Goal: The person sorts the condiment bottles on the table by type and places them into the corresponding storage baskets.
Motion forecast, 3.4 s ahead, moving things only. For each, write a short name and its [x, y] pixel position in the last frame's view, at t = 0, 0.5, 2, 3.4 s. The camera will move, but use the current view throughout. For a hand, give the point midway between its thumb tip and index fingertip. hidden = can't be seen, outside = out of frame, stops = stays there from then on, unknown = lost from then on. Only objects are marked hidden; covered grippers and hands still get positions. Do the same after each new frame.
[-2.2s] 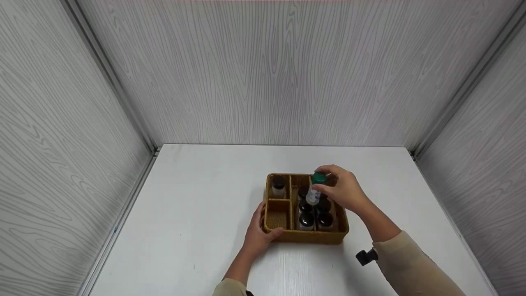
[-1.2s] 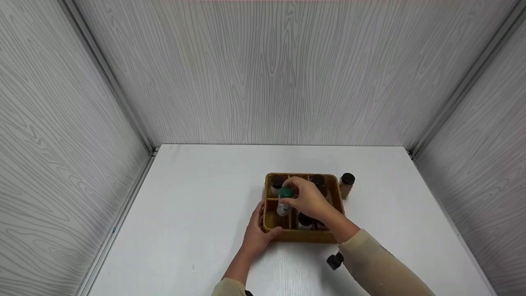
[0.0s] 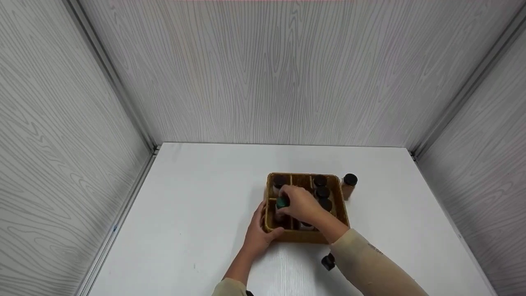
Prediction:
right hand: [275, 201] [274, 202] [283, 192] [340, 168]

